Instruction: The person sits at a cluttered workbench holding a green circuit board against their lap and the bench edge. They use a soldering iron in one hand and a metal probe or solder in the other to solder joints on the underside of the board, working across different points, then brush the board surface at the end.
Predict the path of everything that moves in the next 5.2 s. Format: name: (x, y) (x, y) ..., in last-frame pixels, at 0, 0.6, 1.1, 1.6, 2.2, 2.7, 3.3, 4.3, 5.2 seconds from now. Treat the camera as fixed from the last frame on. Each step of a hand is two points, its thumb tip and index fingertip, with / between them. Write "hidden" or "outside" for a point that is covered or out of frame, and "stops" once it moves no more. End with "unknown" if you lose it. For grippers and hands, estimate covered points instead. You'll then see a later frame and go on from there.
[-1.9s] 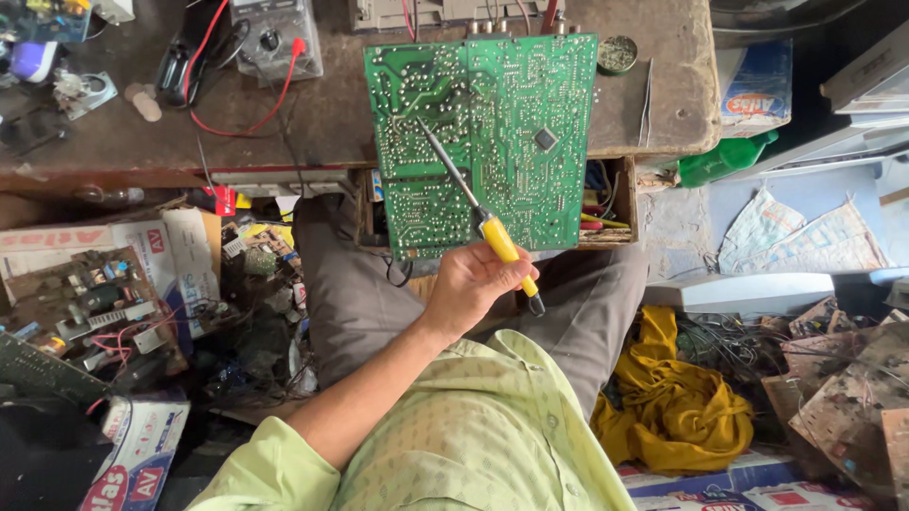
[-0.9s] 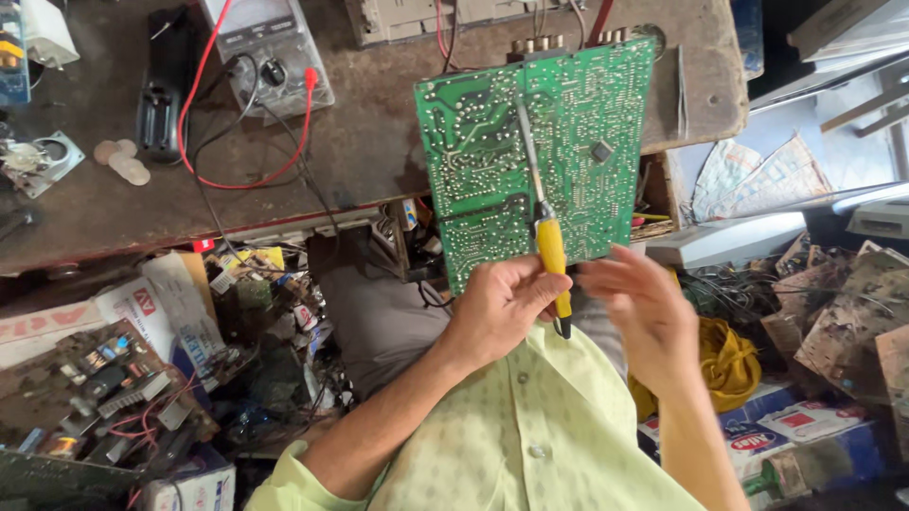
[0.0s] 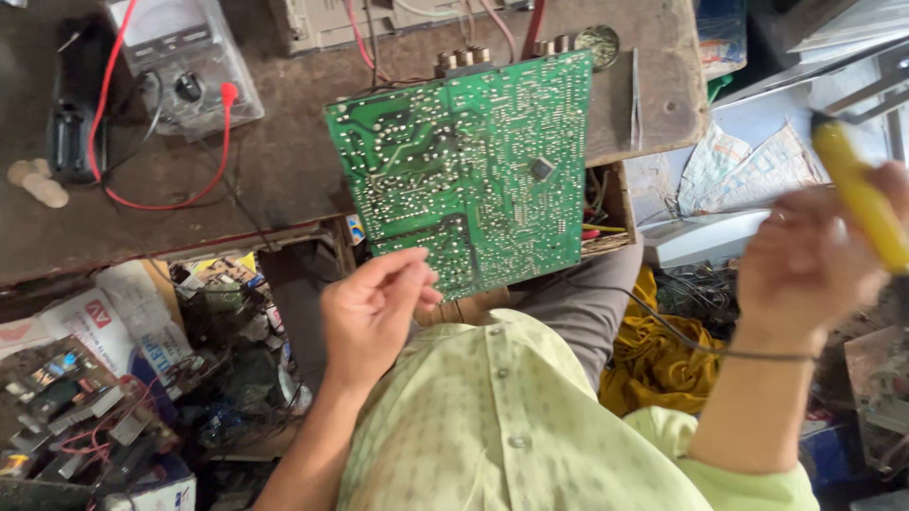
yellow-handled soldering iron: (832, 142) (652, 101) (649, 97) (641, 229) (537, 267) (525, 264) (511, 247) (523, 232) (523, 231)
left hand: (418, 272)/(423, 254) (334, 293)/(335, 272) (338, 290)/(338, 269) (373, 240)/(351, 216) (406, 200)/(329, 140) (408, 194)/(347, 129) (411, 195)/(348, 128) (409, 200)/(344, 134) (383, 202)/(357, 160)
right hand: (841, 220)/(847, 197) (674, 109)/(663, 102) (674, 108)/(661, 100) (684, 279)/(672, 242) (568, 315)/(563, 286) (548, 291)/(557, 270) (536, 274)/(541, 253) (558, 252)/(548, 229) (558, 253)/(551, 229)

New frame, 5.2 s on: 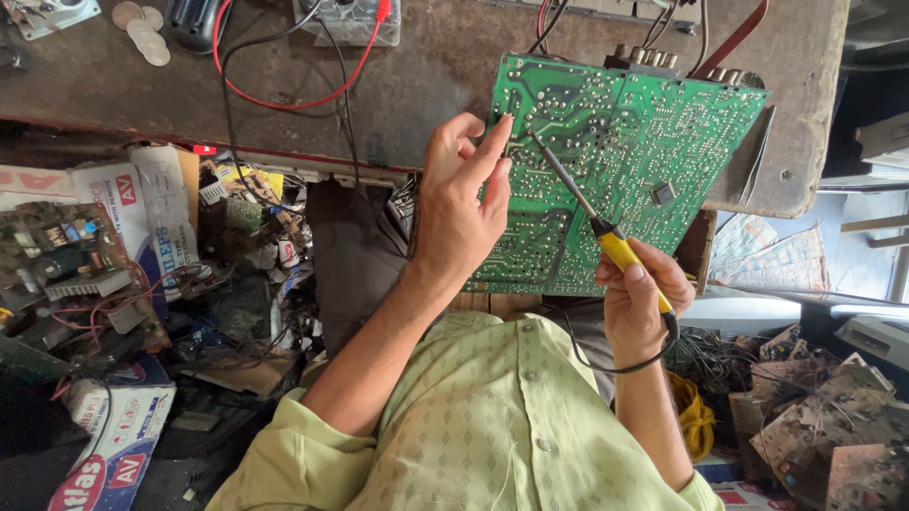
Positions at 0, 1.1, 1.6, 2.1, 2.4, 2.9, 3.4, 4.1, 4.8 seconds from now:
yellow-handled soldering iron: (608, 237) (811, 323) (868, 426) (761, 314) (638, 254) (618, 249) (612, 244) (600, 240) (606, 239)
metal tweezers: (758, 156) (758, 156) (658, 181) (523, 214) (457, 172) (482, 176) stops
left hand: (503, 167)/(509, 117) (660, 211)/(682, 184) (792, 170)/(812, 101) (568, 240)/(577, 229) (492, 172)/(485, 152) (504, 159)/(504, 152) stops
right hand: (638, 268)/(635, 244) (832, 370)/(822, 354) (886, 480)/(867, 446) (783, 355)/(770, 338) (665, 289)/(669, 272) (646, 279)/(650, 261) (645, 272)/(645, 255) (632, 267)/(630, 250) (639, 267)/(636, 249)

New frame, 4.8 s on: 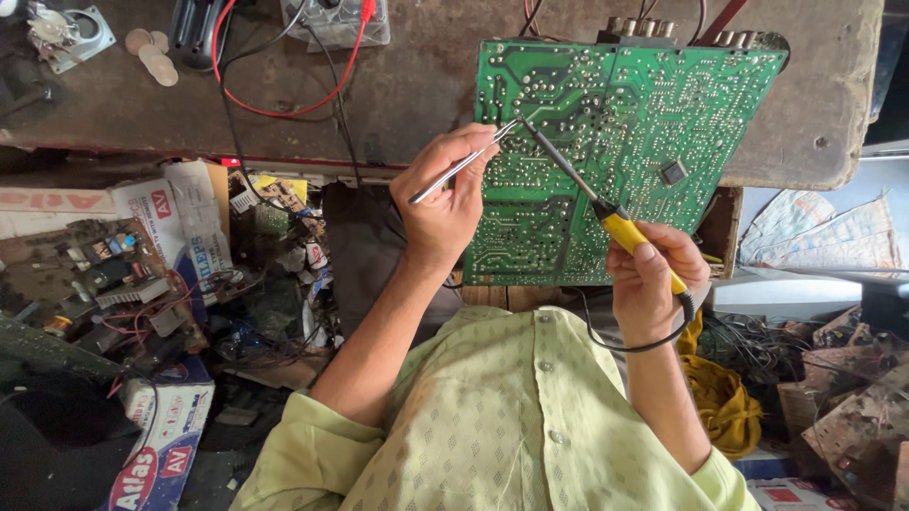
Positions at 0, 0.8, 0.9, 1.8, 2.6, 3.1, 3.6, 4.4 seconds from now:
yellow-handled soldering iron: (612, 220) (619, 220) (616, 221) (636, 216) (631, 199) (623, 210) (593, 233) (598, 241)
right hand: (648, 247)/(645, 229) (654, 246)/(650, 227) (654, 247)/(650, 228) (675, 245)/(672, 225) (671, 219)/(662, 211) (660, 238)/(661, 227) (607, 259)/(620, 251) (600, 272)/(618, 256)

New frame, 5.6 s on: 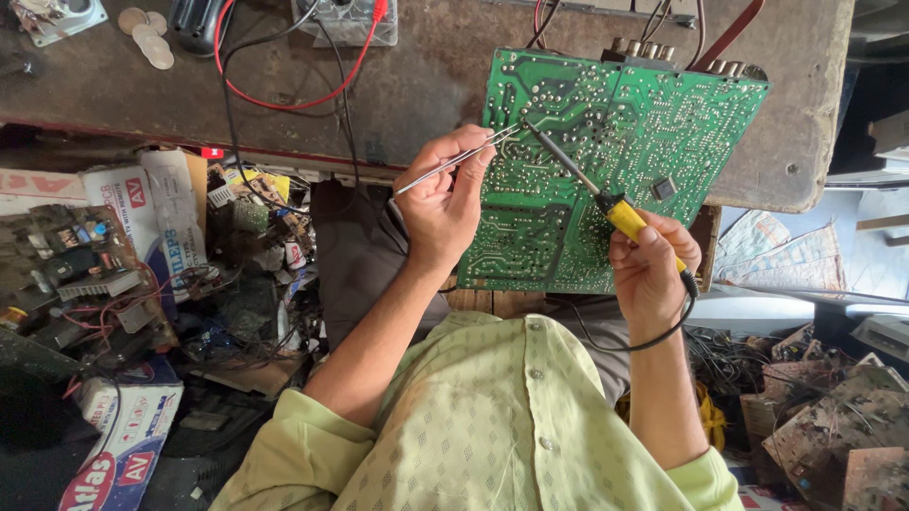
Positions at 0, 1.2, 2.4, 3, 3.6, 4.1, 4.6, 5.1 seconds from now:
yellow-handled soldering iron: (618, 212) (625, 273) (630, 276) (611, 317) (598, 340) (574, 356) (600, 341) (589, 332)
metal tweezers: (457, 159) (481, 158) (483, 164) (479, 162) (478, 166) (462, 253) stops
left hand: (487, 154)/(481, 138) (506, 147)/(502, 136) (511, 152)/(503, 139) (507, 150)/(503, 139) (507, 154)/(502, 143) (489, 238)/(484, 230) (485, 245)/(479, 238) (486, 244)/(479, 237)
right hand: (653, 231)/(647, 218) (633, 299)/(649, 287) (637, 300)/(650, 300) (616, 339)/(627, 339) (600, 366)/(614, 364) (580, 376)/(592, 374) (606, 366)/(618, 366) (595, 356)/(606, 358)

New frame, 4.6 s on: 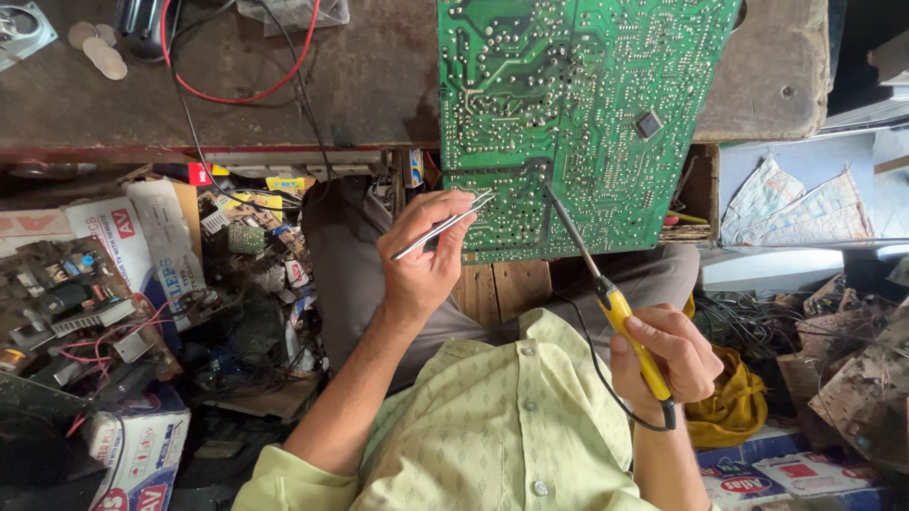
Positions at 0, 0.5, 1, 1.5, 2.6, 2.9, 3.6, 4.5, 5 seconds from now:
yellow-handled soldering iron: (609, 298) (595, 289) (594, 278) (617, 247) (608, 232) (608, 231) (607, 234) (665, 248) (606, 243)
right hand: (619, 324)/(632, 321) (606, 315)/(618, 314) (604, 302)/(617, 300) (637, 279)/(650, 266) (637, 264)/(642, 248) (636, 263)/(642, 247) (635, 265)/(641, 249) (686, 289)/(700, 269) (629, 277)/(636, 257)

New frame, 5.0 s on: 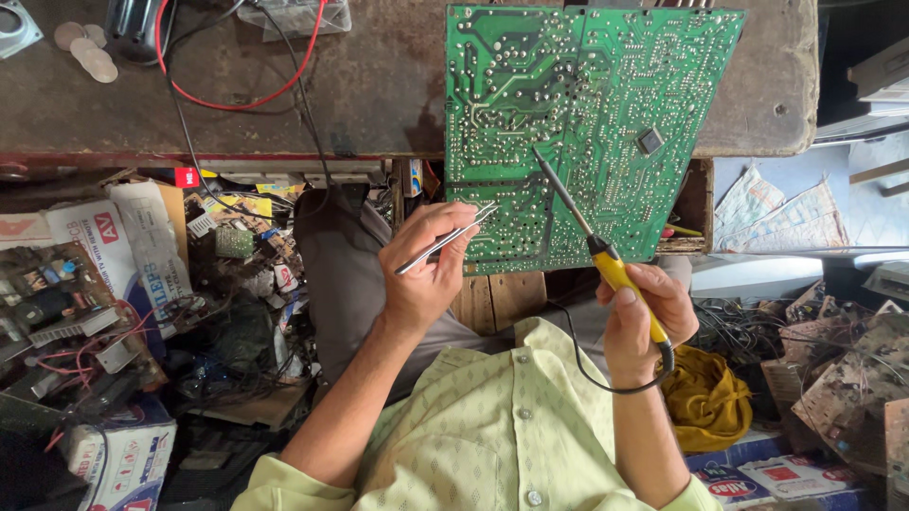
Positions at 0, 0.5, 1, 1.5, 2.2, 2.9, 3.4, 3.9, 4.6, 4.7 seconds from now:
yellow-handled soldering iron: (605, 258) (601, 247) (596, 248) (598, 248) (597, 247) (595, 246) (667, 251) (785, 93) (608, 262) (601, 263)
right hand: (627, 293)/(635, 273) (631, 277)/(629, 256) (623, 278)/(624, 257) (625, 276)/(623, 257) (625, 278)/(623, 257) (624, 274)/(622, 252) (698, 282)/(699, 264) (803, 108)/(805, 96) (624, 292)/(638, 277) (617, 292)/(631, 277)

